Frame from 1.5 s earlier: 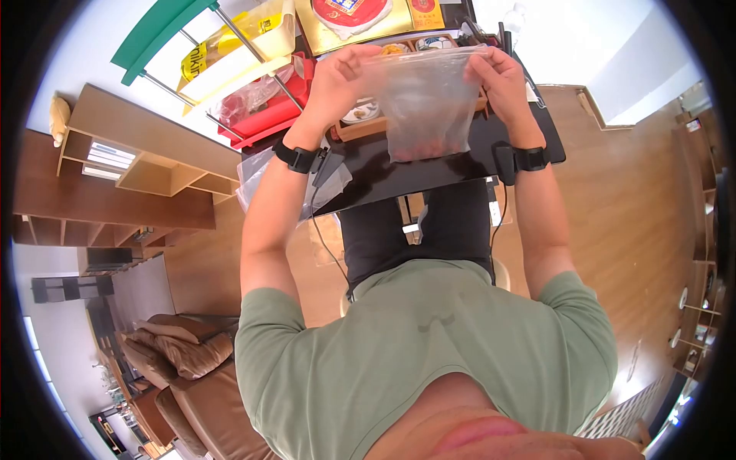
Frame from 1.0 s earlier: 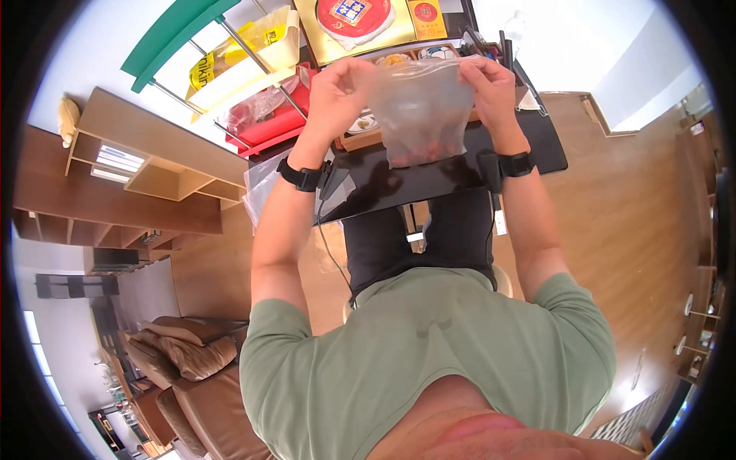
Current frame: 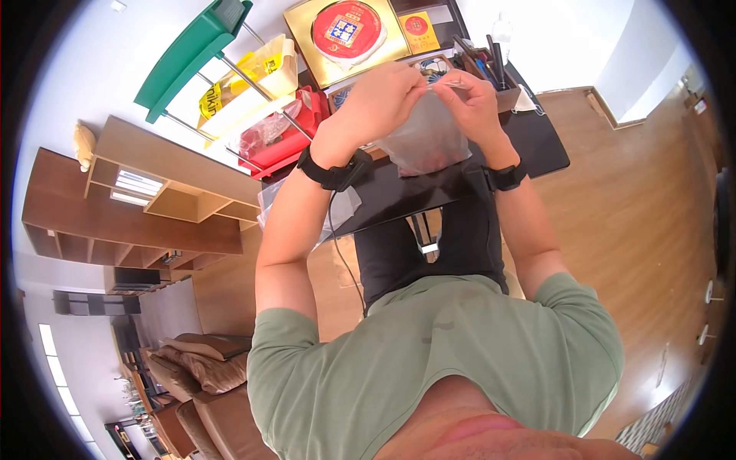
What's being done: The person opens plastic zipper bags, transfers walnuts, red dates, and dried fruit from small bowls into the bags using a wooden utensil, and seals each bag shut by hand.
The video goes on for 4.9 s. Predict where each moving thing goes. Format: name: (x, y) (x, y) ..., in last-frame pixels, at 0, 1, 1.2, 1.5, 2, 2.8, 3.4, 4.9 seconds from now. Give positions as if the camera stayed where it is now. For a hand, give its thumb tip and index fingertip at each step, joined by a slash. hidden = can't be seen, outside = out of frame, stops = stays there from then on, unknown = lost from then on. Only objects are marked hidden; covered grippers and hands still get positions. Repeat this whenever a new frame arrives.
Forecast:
clear zipper bag with red dates: (427, 133) (431, 125) (431, 125) (429, 121) (427, 119) (428, 133) (430, 124) (444, 173)
left hand: (422, 91)/(417, 87) (387, 93)/(379, 92) (385, 95)/(373, 95) (384, 96)/(360, 100) (395, 93)/(388, 92) (421, 91)/(416, 89) (408, 93)/(390, 92) (409, 204)/(409, 202)
right hand: (434, 89)/(434, 85) (446, 85)/(448, 84) (446, 85)/(448, 84) (450, 79)/(449, 77) (446, 78)/(441, 76) (435, 94)/(434, 90) (449, 83)/(447, 82) (458, 141)/(458, 135)

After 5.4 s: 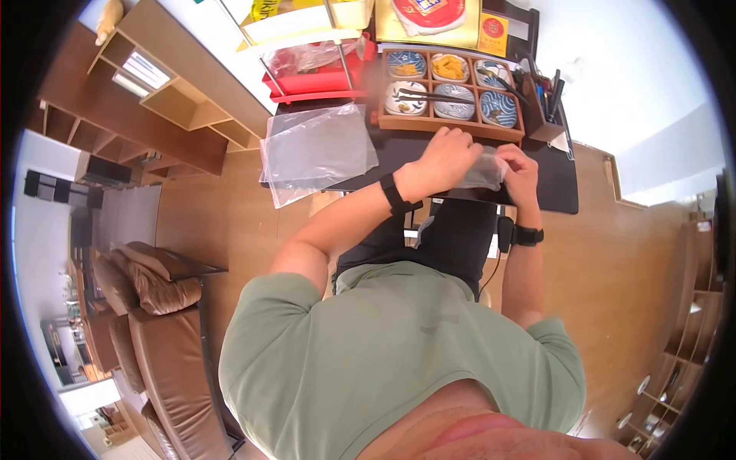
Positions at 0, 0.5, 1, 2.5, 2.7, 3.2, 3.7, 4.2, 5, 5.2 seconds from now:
clear zipper bag with red dates: (480, 170) (380, 144) (275, 119) (314, 111) (312, 110) (324, 100) (318, 102) (311, 101) stops
clear zipper bag: (319, 149) (319, 149) (316, 152) (435, 190) (437, 191) (444, 191) (445, 190) (468, 178) (437, 149) (449, 138)
left hand: (467, 165)/(477, 151) (358, 133)/(360, 125) (261, 114)/(265, 107) (287, 102)/(289, 87) (286, 93)/(289, 88) (313, 98)/(304, 85) (321, 99)/(307, 89) (437, 232)/(446, 214) (405, 150)/(396, 151) (421, 132)/(410, 132)
right hand: (493, 163)/(494, 159) (482, 166)/(479, 157) (377, 162)/(371, 160) (488, 166)/(489, 163) (487, 167)/(488, 163) (492, 168)/(493, 164) (492, 166)/(494, 162) (507, 152)/(507, 150) (520, 152)/(523, 135) (496, 149)/(497, 128)

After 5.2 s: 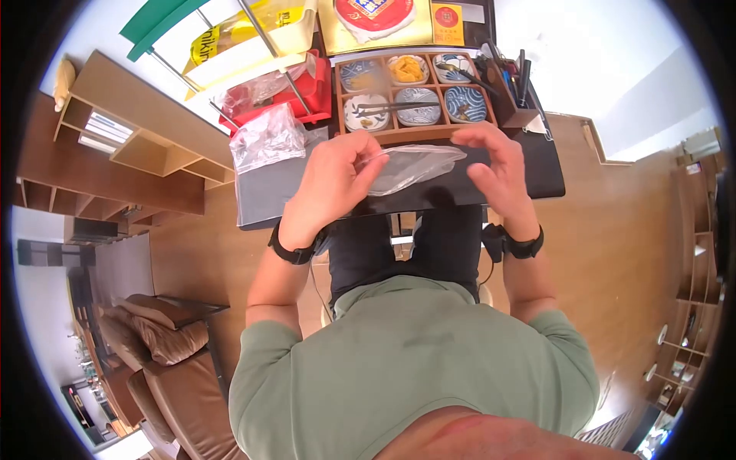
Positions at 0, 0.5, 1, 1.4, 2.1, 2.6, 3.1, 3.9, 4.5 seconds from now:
clear zipper bag: (411, 168) (425, 146) (406, 141) (383, 163) (400, 144) (403, 159) (404, 167) (404, 176) (391, 169)
left hand: (382, 157)/(371, 160) (403, 169)/(413, 149) (380, 192)/(393, 191) (339, 172)/(348, 170) (381, 193)/(375, 158) (360, 129)/(355, 94) (379, 134)/(388, 128) (379, 156)/(395, 146) (363, 148)/(375, 145)
right hand: (467, 163)/(464, 137) (448, 132)/(452, 139) (440, 109)/(442, 121) (407, 182)/(404, 140) (436, 120)/(423, 121) (424, 130)/(417, 128) (455, 106)/(431, 101) (416, 116)/(418, 112) (411, 109)/(414, 106)

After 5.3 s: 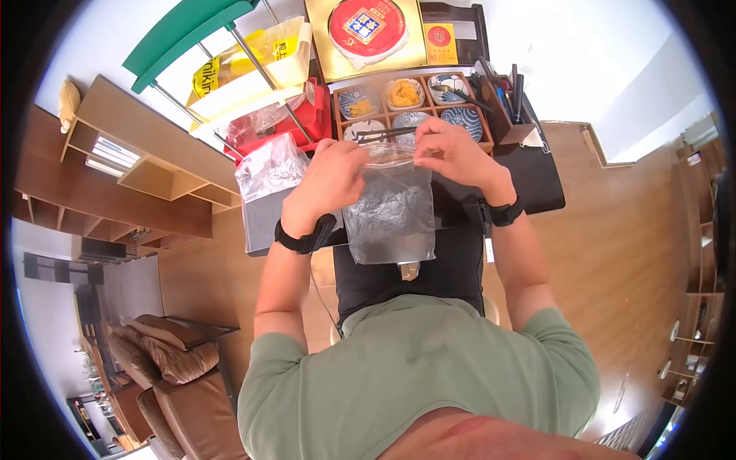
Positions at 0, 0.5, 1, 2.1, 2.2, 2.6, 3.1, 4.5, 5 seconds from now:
clear zipper bag: (390, 205) (398, 201) (386, 206) (387, 201) (391, 202) (402, 203) (406, 204) (388, 201) (384, 192)
left hand: (353, 175)/(364, 166) (358, 174)/(366, 174) (357, 175)/(364, 173) (346, 171)/(351, 169) (353, 170)/(358, 167) (369, 176)/(372, 171) (369, 176)/(370, 167) (358, 184)/(363, 175) (353, 173)/(358, 162)
right hand: (421, 164)/(421, 156) (421, 157)/(423, 151) (419, 161)/(421, 156) (420, 164)/(420, 151) (416, 164)/(414, 158) (419, 164)/(418, 159) (419, 168)/(417, 161) (423, 189)/(404, 169) (415, 159)/(409, 154)

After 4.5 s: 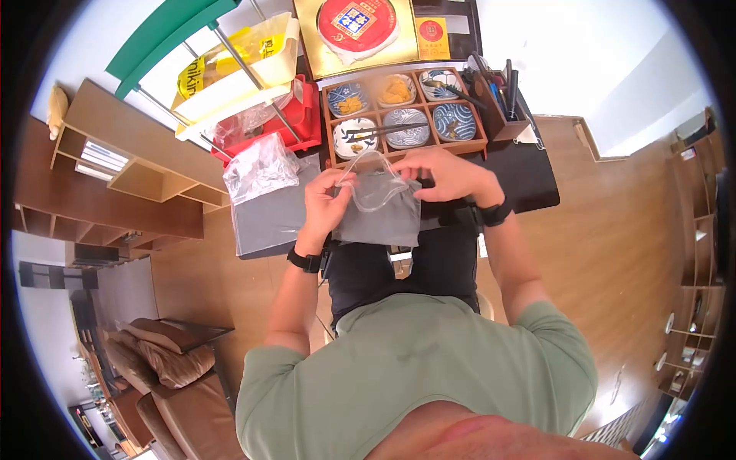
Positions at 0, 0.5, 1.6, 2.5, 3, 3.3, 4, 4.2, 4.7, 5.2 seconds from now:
clear zipper bag: (378, 201) (375, 192) (408, 185) (390, 184) stops
dark wooden tongs: (385, 129) (385, 129) (428, 72) (425, 87) (418, 91) (415, 94) (418, 91) (411, 93) (406, 92) (423, 83)
left hand: (347, 184)/(353, 175) (342, 173)/(347, 163) (370, 156)/(374, 150) (356, 154)/(363, 150) stops
right hand: (415, 189)/(394, 169) (406, 158)/(400, 153) (436, 79)/(438, 72) (427, 85)/(429, 81) (416, 92)/(422, 85) (413, 95)/(418, 90) (419, 87)/(422, 87) (413, 91)/(416, 88) (407, 87)/(412, 77) (431, 75)/(438, 66)

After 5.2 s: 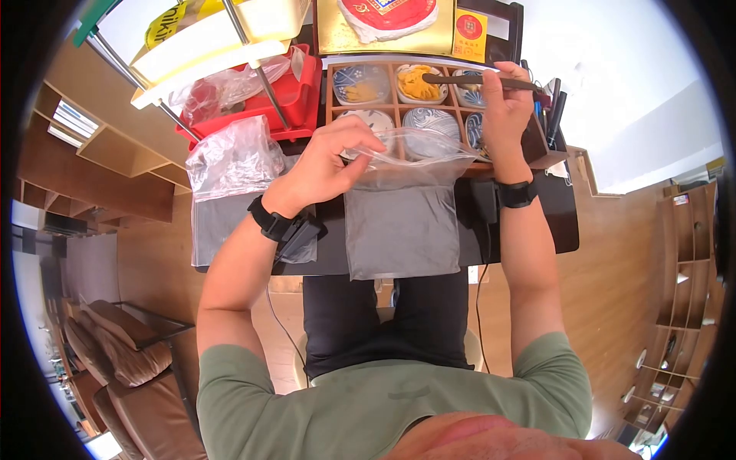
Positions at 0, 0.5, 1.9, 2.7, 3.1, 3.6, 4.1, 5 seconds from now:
dark wooden tongs: (477, 80) (472, 110) (477, 90) (477, 117) (479, 87) (461, 89) (473, 87) (492, 83)
yellow dried fruit piece: hidden (409, 150) (423, 183) (421, 183) (417, 184) stops
right hand: (484, 74)/(495, 65) (485, 98)/(491, 86) (468, 86)/(468, 83) (481, 110)/(481, 107) (479, 81)/(480, 78) (452, 85)/(455, 79) (467, 82)/(467, 70) (494, 79)/(490, 79)

